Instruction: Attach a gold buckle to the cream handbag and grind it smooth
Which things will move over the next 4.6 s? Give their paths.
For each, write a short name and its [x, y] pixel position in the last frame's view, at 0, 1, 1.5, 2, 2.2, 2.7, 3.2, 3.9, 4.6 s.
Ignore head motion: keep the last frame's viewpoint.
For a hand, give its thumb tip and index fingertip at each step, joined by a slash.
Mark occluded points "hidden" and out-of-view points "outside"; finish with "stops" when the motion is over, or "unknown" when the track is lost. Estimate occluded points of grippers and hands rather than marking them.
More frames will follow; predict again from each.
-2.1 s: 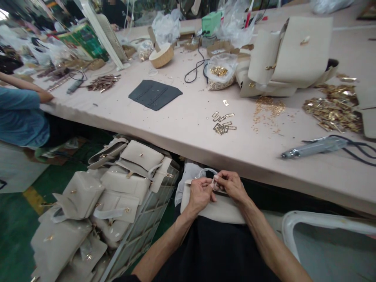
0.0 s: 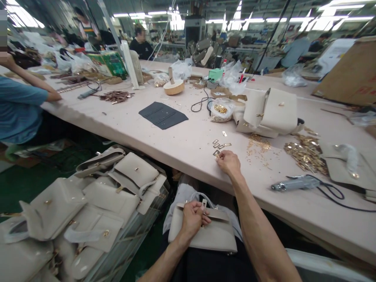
gold buckle plate: [217, 154] [206, 207] stops
right hand: [219, 159]/[219, 158] [208, 201]/[207, 202] [209, 201]/[209, 203] [210, 201]/[209, 201] stops

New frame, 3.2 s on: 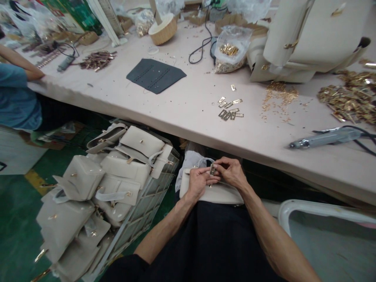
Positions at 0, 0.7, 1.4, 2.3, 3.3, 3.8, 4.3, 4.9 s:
grey corded rotary tool: [323, 139] [323, 139] [323, 139] [323, 139] [326, 137] [352, 140] [331, 118] [323, 116]
right hand: [215, 166]/[213, 166] [216, 166]/[213, 166] [216, 167]/[212, 166] [213, 167]/[212, 167] [323, 130]/[341, 136] [341, 132]/[347, 133] [334, 104]/[339, 108] [326, 99]/[328, 107]

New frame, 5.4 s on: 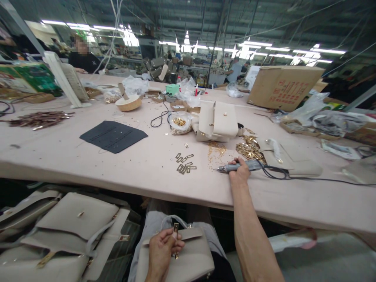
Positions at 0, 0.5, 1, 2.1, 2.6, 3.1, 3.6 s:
cream handbag: [179, 256] [178, 257] [178, 257] [178, 266] [177, 269] [177, 269] [177, 275]
gold buckle plate: [176, 227] [175, 228] [176, 226] [175, 232] [175, 233] [175, 236] [177, 241]
grey corded rotary tool: [240, 166] [240, 167] [241, 166] [200, 216] [198, 218] [199, 226] [200, 234]
left hand: [178, 231]/[177, 232] [178, 232]/[177, 232] [178, 231]/[177, 232] [178, 235]/[180, 238] [177, 235]/[180, 238] [178, 236]/[180, 238] [181, 241]/[184, 245]
right hand: [237, 157]/[240, 160] [238, 158]/[241, 161] [239, 158]/[242, 161] [191, 207]/[193, 209] [187, 210]/[190, 213] unknown

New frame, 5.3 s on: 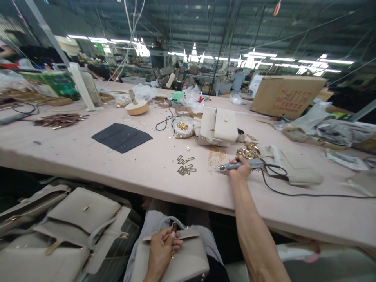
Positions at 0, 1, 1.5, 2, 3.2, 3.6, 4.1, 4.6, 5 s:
cream handbag: [175, 257] [173, 251] [174, 251] [175, 251] [176, 259] [176, 267] [174, 270] stops
grey corded rotary tool: [242, 164] [240, 165] [239, 166] [240, 170] [225, 195] [205, 213] [202, 215] stops

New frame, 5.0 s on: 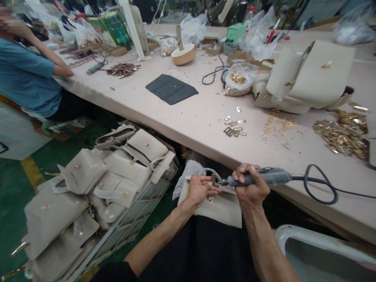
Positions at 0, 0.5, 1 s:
grey corded rotary tool: [256, 179] [254, 181] [250, 188]
right hand: [251, 170]/[251, 172] [248, 171]/[248, 174] [231, 177]/[234, 182]

